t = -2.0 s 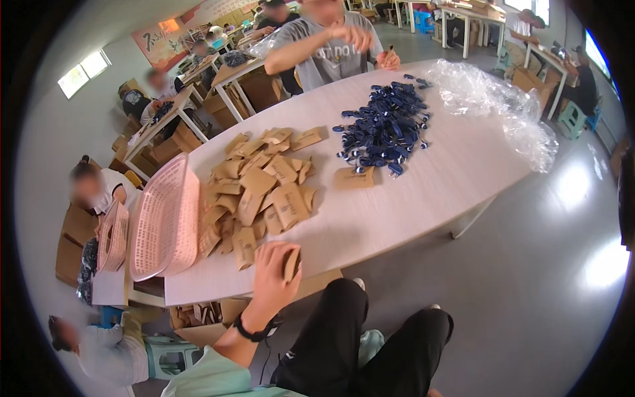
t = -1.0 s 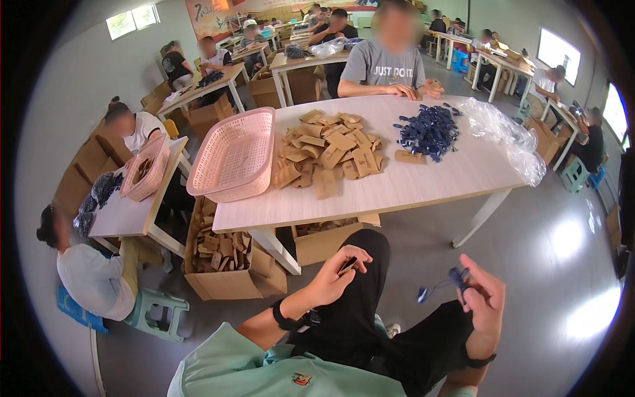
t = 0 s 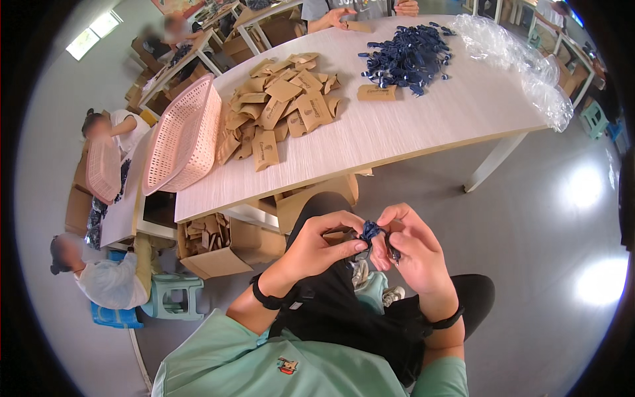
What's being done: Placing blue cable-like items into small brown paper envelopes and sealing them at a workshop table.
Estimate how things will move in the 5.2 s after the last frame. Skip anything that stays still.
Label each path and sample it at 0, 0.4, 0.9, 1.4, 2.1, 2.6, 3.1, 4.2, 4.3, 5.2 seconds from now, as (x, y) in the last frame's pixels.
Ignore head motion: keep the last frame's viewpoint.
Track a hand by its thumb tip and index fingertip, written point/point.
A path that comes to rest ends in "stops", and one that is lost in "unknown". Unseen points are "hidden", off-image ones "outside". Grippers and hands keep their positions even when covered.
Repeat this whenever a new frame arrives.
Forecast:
brown paper envelope: (337, 236) (333, 247) (337, 252) (339, 241) (347, 244) (386, 252) (379, 261) (359, 269) stops
blue coiled earphone cable: (372, 233) (355, 221) (363, 227) (381, 235) (395, 239) (428, 223) (429, 221) (406, 223) (407, 223) (394, 225)
left hand: (363, 245)/(366, 230) (345, 223)/(355, 225) (343, 232)/(355, 227) (365, 245)/(370, 232) (368, 246)/(376, 233) (401, 258)/(407, 243) (401, 270)/(408, 262) (367, 251)/(379, 250) (367, 253)/(380, 249) (365, 250)/(380, 256)
right hand: (388, 238)/(378, 223) (401, 238)/(381, 234) (384, 236)/(388, 230) (375, 239)/(386, 231) (391, 237)/(377, 231) (453, 208)/(429, 215) (455, 205)/(431, 209) (426, 208)/(401, 215) (427, 208)/(401, 214) (390, 222)/(375, 223)

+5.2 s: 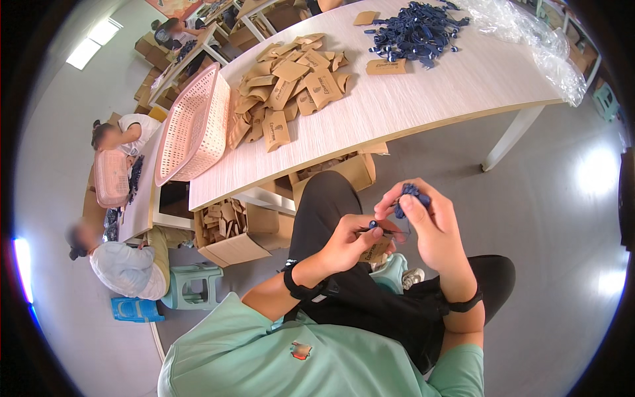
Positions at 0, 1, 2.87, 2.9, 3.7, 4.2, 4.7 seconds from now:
brown paper envelope: (375, 248) (374, 232) (391, 217) (391, 217) (402, 213) (397, 215) (364, 197)
blue coiled earphone cable: (410, 199) (405, 224) (420, 214) (421, 213) (430, 202) (419, 204) hidden
left hand: (381, 228)/(397, 233) (388, 238)/(400, 205) (415, 227)/(417, 198) (415, 227)/(417, 196) (420, 223)/(425, 188) (422, 231)/(427, 219) (389, 210)/(395, 202)
right hand: (405, 195)/(390, 198) (389, 230)/(386, 221) (409, 219)/(404, 202) (409, 219)/(403, 202) (416, 206)/(412, 190) (411, 211)/(393, 203) (369, 202)/(354, 178)

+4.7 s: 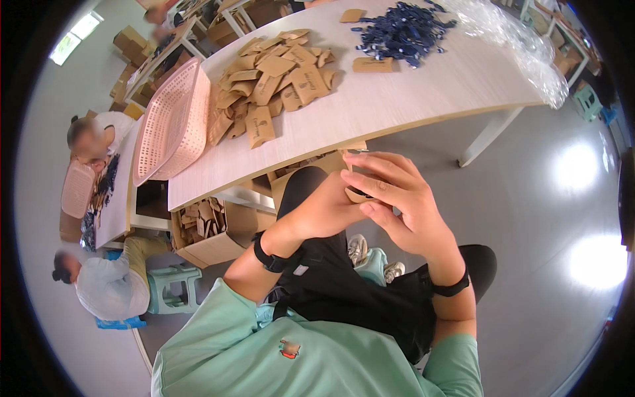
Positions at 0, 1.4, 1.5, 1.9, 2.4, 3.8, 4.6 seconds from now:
brown paper envelope: (357, 194) (296, 137) (295, 136) (292, 137) (294, 122) (291, 118) (279, 148)
left hand: (384, 207)/(388, 198) (309, 140)/(316, 128) (310, 139)/(314, 130) (306, 142)/(313, 128) (305, 130)/(299, 105) (283, 118)/(301, 103) (296, 154)/(303, 142)
right hand: (364, 199)/(351, 175) (296, 136)/(293, 126) (295, 135)/(291, 125) (284, 137)/(283, 129) (283, 136)/(286, 115) (294, 114)/(284, 112) (290, 150)/(285, 139)

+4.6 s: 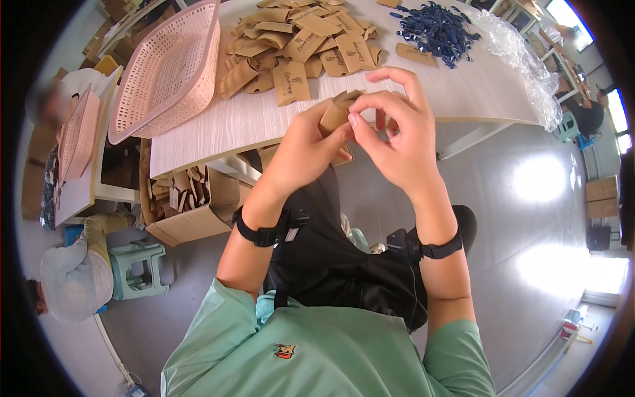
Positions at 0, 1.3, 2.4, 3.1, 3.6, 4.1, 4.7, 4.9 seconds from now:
brown paper envelope: (338, 112) (349, 152) (343, 173) (348, 167) (346, 182) (336, 178) (356, 180) (362, 186)
left hand: (353, 123)/(356, 112) (351, 167)/(353, 137) (351, 185)/(359, 163) (345, 165)/(341, 119) (339, 164)/(377, 162) (334, 168)/(374, 146) (357, 170)/(366, 127) (369, 178)/(371, 147)
right hand: (360, 117)/(360, 105) (361, 163)/(366, 152) (362, 184)/(360, 165) (383, 171)/(382, 162) (382, 171)/(385, 166) (369, 161)/(393, 126) (375, 160)/(377, 148) (386, 163)/(391, 152)

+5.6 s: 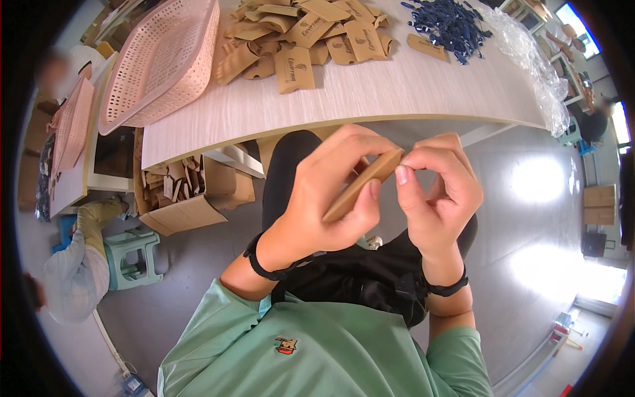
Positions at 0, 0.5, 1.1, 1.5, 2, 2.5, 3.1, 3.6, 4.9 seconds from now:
brown paper envelope: (363, 184) (319, 160) (393, 166) (351, 180) (357, 206) (344, 199) (350, 150) (410, 93) (403, 89)
brown paper envelope: (427, 47) (427, 47) (427, 47) (427, 47) (427, 47) (427, 47) (427, 47) (427, 47) (444, 44)
left hand: (376, 181)/(387, 152) (307, 131)/(357, 137) (364, 189)/(352, 119) (336, 161)/(373, 151) (369, 206)/(376, 174) (355, 193)/(367, 171) (334, 151)/(355, 123) (401, 114)/(411, 67) (400, 107)/(407, 68)
right hand: (398, 170)/(408, 163) (396, 173)/(401, 173) (393, 187)/(414, 145) (375, 187)/(385, 170) (391, 189)/(397, 184) (379, 196)/(385, 188) (374, 164)/(363, 150) (408, 83)/(409, 83) (451, 58)/(450, 44)

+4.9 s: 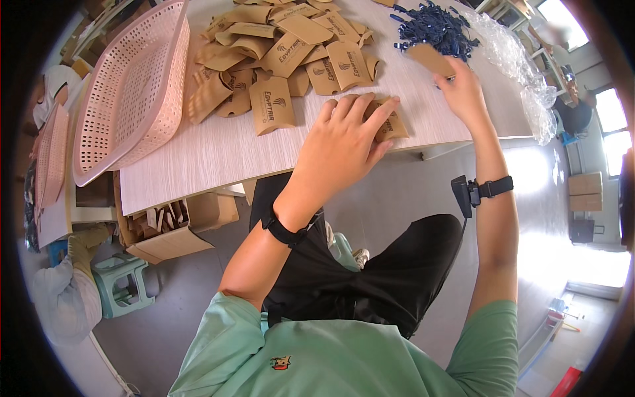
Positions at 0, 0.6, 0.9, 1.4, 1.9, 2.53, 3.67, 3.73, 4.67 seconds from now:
brown paper envelope: (390, 119) (402, 110) (407, 95) stops
brown paper envelope: (432, 61) (511, 53) (507, 60) (445, 157) (374, 104) (353, 117) stops
blue coiled earphone cable: hidden (493, 39) (483, 52) (398, 187) (325, 191) (330, 207) (387, 226) (384, 227) (397, 210)
left hand: (387, 141)/(396, 99) (396, 127)/(401, 100) (420, 115)/(418, 80) (404, 197)/(408, 177) (336, 197)/(336, 178) (335, 218)/(340, 193) (376, 239)/(381, 219) (376, 238)/(380, 221) (380, 217)/(386, 207)
right hand: (439, 75)/(438, 60) (497, 63)/(491, 56) (496, 79)/(488, 67) (439, 187)/(416, 164) (375, 126)/(383, 124) (358, 214)/(355, 199) (407, 231)/(406, 220) (408, 228)/(408, 213) (405, 223)/(410, 211)

